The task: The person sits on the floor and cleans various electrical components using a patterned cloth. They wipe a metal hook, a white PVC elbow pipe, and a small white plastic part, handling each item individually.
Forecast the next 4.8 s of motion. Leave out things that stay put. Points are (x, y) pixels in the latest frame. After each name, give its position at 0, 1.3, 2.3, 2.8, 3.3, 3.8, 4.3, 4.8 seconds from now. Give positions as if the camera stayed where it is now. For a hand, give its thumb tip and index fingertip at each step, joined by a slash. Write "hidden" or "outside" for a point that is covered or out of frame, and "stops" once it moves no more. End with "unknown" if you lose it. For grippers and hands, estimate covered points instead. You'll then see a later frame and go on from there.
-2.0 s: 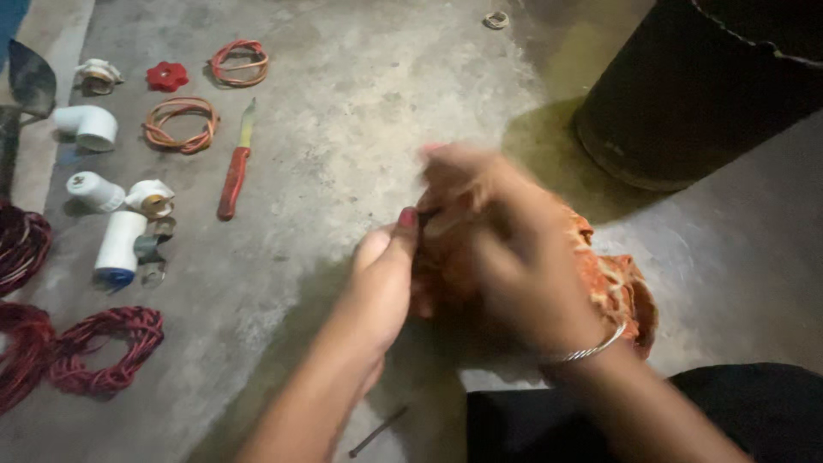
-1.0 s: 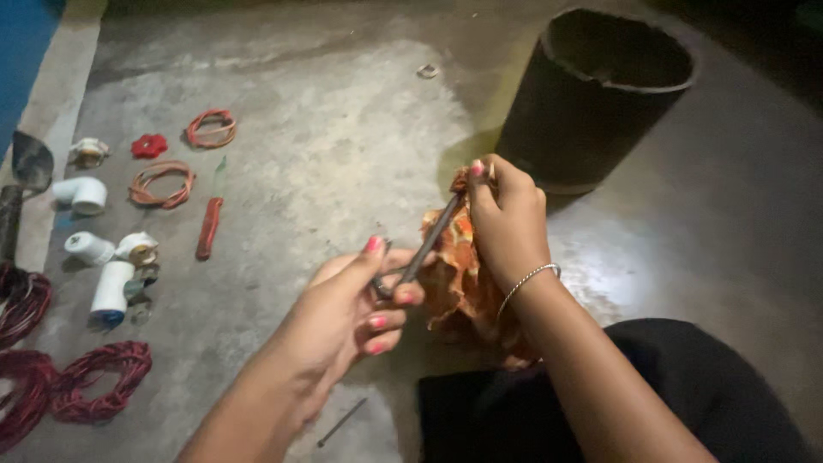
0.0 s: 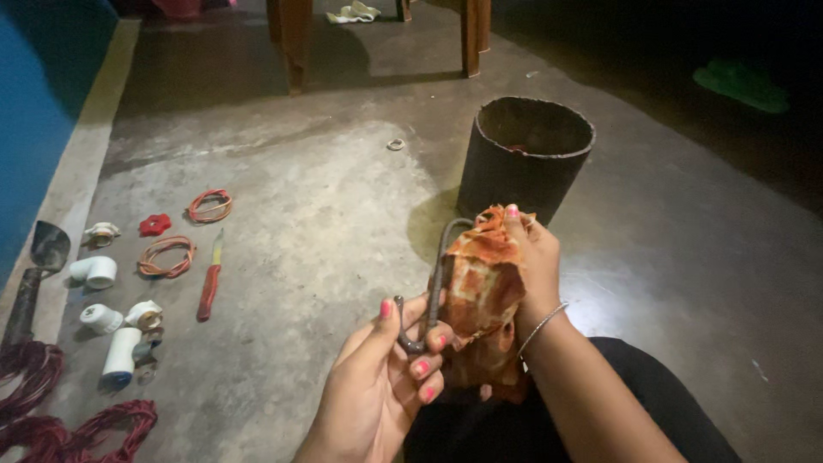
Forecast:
dark metal S-shaped hook: (435, 283) (431, 269) (396, 231) (455, 300) (383, 250) (359, 250) (323, 286) (348, 313)
orange patterned cloth: (484, 296) (461, 304) (395, 309) (476, 311) (367, 322) (468, 310) (345, 323) (409, 335)
left hand: (386, 295)/(447, 292) (385, 287)/(434, 283) (355, 274)/(402, 288) (422, 302)/(463, 297) (331, 269)/(381, 277) (302, 250)/(353, 262) (268, 307)/(325, 298) (310, 341)/(350, 334)
right hand: (512, 204)/(491, 216) (469, 215)/(485, 215) (398, 261)/(414, 262) (493, 217)/(503, 215) (355, 306)/(359, 285) (501, 223)/(496, 227) (343, 282)/(329, 236) (399, 259)/(383, 269)

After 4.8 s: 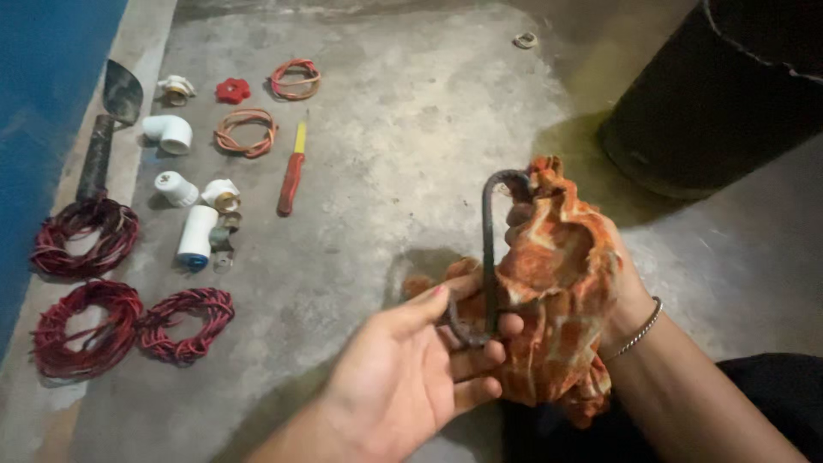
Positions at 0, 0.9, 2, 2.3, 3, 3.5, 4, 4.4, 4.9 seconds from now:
dark metal S-shaped hook: (489, 255) (364, 209) (462, 285) (468, 273) (429, 257) (426, 274) (440, 280) (415, 296) (427, 225)
orange patterned cloth: (550, 296) (466, 455) (490, 340) (494, 320) (484, 296) (463, 322) (470, 328) (448, 349) (425, 355)
left hand: (434, 280)/(484, 283) (343, 201)/(384, 236) (417, 234)/(458, 277) (423, 238)/(475, 249) (373, 226)/(438, 245) (384, 237)/(435, 252) (403, 249)/(441, 266) (395, 247)/(431, 275) (358, 237)/(414, 259)
right hand: (557, 191)/(531, 202) (407, 392)/(382, 315) (527, 259)/(482, 195) (523, 243)/(504, 183) (515, 199)/(475, 217) (478, 255)/(458, 197) (491, 259)/(467, 202) (436, 274)/(438, 223) (449, 329)/(415, 275)

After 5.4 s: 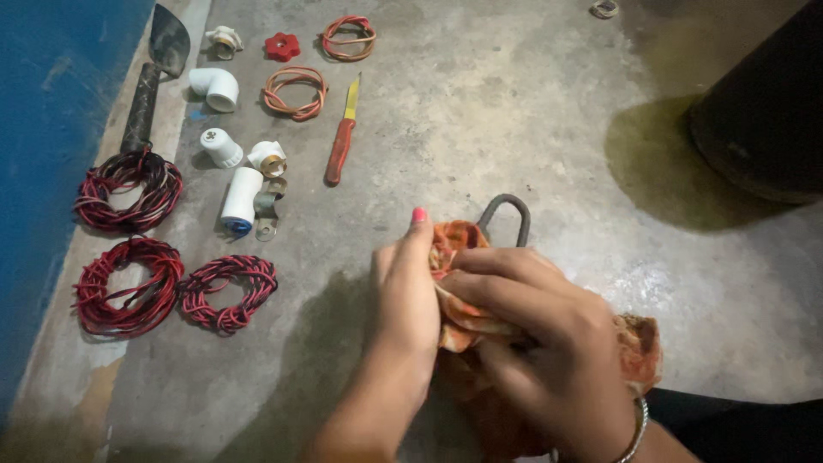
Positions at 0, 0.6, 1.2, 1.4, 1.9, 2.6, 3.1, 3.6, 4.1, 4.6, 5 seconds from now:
dark metal S-shaped hook: (489, 215) (501, 203) (510, 264) (516, 205) (487, 277) (523, 279) (505, 260) (538, 260) (475, 234) (588, 272) (551, 247)
orange patterned cloth: (473, 341) (477, 335) (541, 324) (484, 336) (521, 338) (539, 328) (504, 318) (545, 309) (485, 321) (536, 340) (554, 307)
left hand: (416, 209)/(466, 240) (425, 208)/(469, 243) (477, 218)/(516, 246) (447, 211)/(491, 232) (461, 227)/(493, 253) (497, 237)/(531, 279) (482, 231)/(501, 247) (516, 237)/(539, 259) (444, 208)/(479, 225) (532, 258)/(547, 289) (543, 246)/(562, 288)
right hand: (493, 331)/(457, 280) (489, 310)/(467, 256) (577, 245)/(551, 196) (518, 313)/(485, 264) (552, 276)/(518, 227) (580, 257)/(555, 207) (554, 257)/(535, 234) (589, 238)/(562, 226) (532, 262)/(493, 255) (546, 246)/(522, 245) (597, 226)/(579, 213)

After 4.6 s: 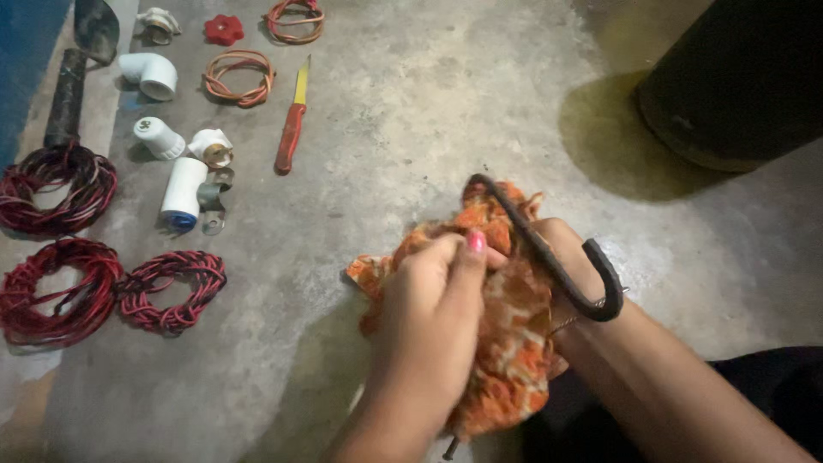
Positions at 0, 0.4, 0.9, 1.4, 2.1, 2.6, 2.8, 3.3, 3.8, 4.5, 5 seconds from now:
dark metal S-shaped hook: (540, 248) (497, 225) (408, 153) (443, 188) (479, 236) hidden hidden outside outside (430, 11) (431, 28)
orange patterned cloth: (504, 322) (520, 288) (474, 312) (529, 290) (520, 322) (626, 279) (757, 280) outside stops
left hand: (473, 234)/(493, 265) (481, 221)/(509, 264) (406, 180)/(415, 218) (377, 189)/(423, 227) (444, 202)/(496, 230) (394, 103)/(436, 139) (490, 83)/(483, 130) (391, 81)/(374, 96) (385, 79)/(346, 67) (369, 101)/(345, 87) (375, 98)/(337, 75)
right hand: (499, 225)/(476, 226) (547, 202)/(530, 191) (472, 242)/(439, 240) (556, 152)/(560, 150) (529, 186)/(543, 170) (756, 185)/(761, 148) outside (604, 272)/(635, 200) (538, 258)/(594, 183) (535, 264)/(598, 188) (532, 256)/(593, 181)

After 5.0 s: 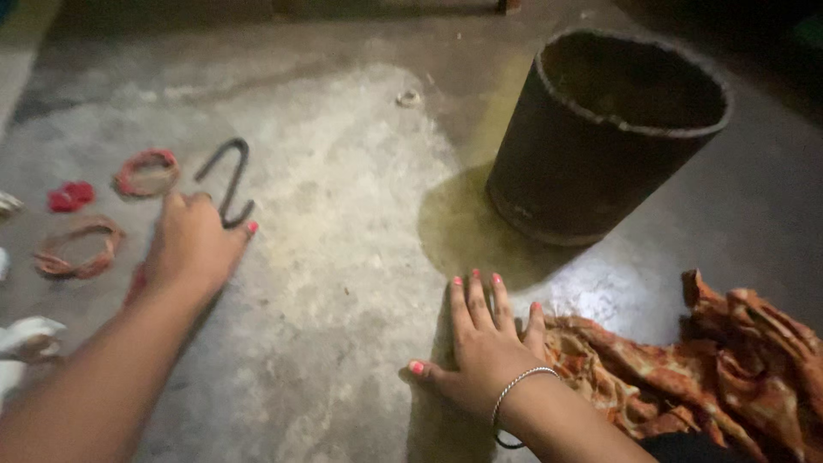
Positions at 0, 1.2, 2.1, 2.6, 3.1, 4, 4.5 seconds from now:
orange patterned cloth: (694, 373) (694, 373) (694, 373) (694, 373) (652, 410) (728, 307) (648, 266)
white PVC elbow pipe: hidden hidden (646, 68) outside (727, 272) outside hidden
left hand: (249, 228)/(207, 211) (570, 169)/(573, 116) (557, 180)/(559, 129) outside (726, 256)/(700, 277) outside/(808, 227) unknown
right hand: (412, 370)/(461, 280) (552, 193)/(515, 178) (682, 78)/(673, 51) outside/(811, 66) (778, 399)/(718, 332) outside unknown

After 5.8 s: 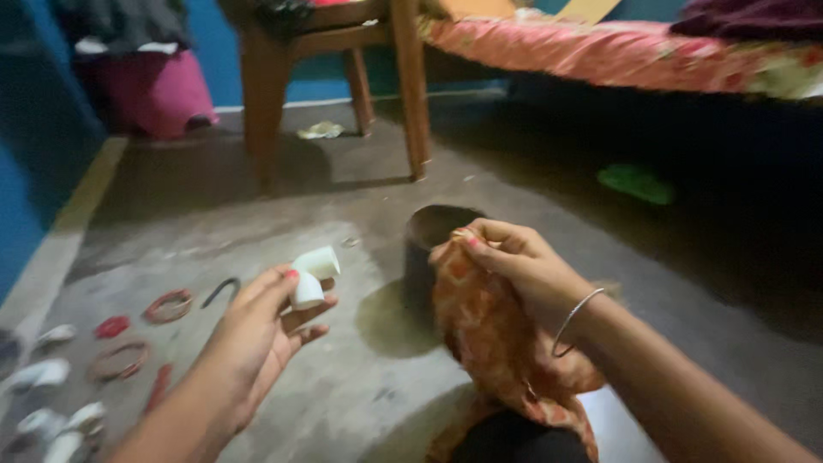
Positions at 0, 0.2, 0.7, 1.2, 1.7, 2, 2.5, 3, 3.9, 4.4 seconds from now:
orange patterned cloth: (495, 334) (406, 382) (419, 405) (408, 410) (408, 400) (419, 396) (412, 394) (394, 390) (402, 388) (382, 394)
white PVC elbow pipe: (311, 273) (261, 328) (287, 394) (288, 401) (279, 406) (288, 394) (285, 401) (277, 367) (267, 398) (261, 377)
left hand: (290, 276)/(311, 269) (239, 335)/(254, 320) (276, 402)/(273, 395) (292, 418)/(275, 387) (287, 415)/(274, 388) (292, 420)/(278, 384) (286, 421)/(282, 387) (255, 398)/(270, 393) (264, 400)/(276, 413) (257, 409)/(276, 399)
right hand: (469, 243)/(456, 251) (362, 312)/(365, 317) (332, 378)/(322, 346) (301, 381)/(295, 363) (296, 406)/(272, 391) (309, 376)/(304, 366) (300, 393)/(282, 381) (283, 429)/(237, 404) (292, 390)/(277, 369) (278, 408)/(238, 397)

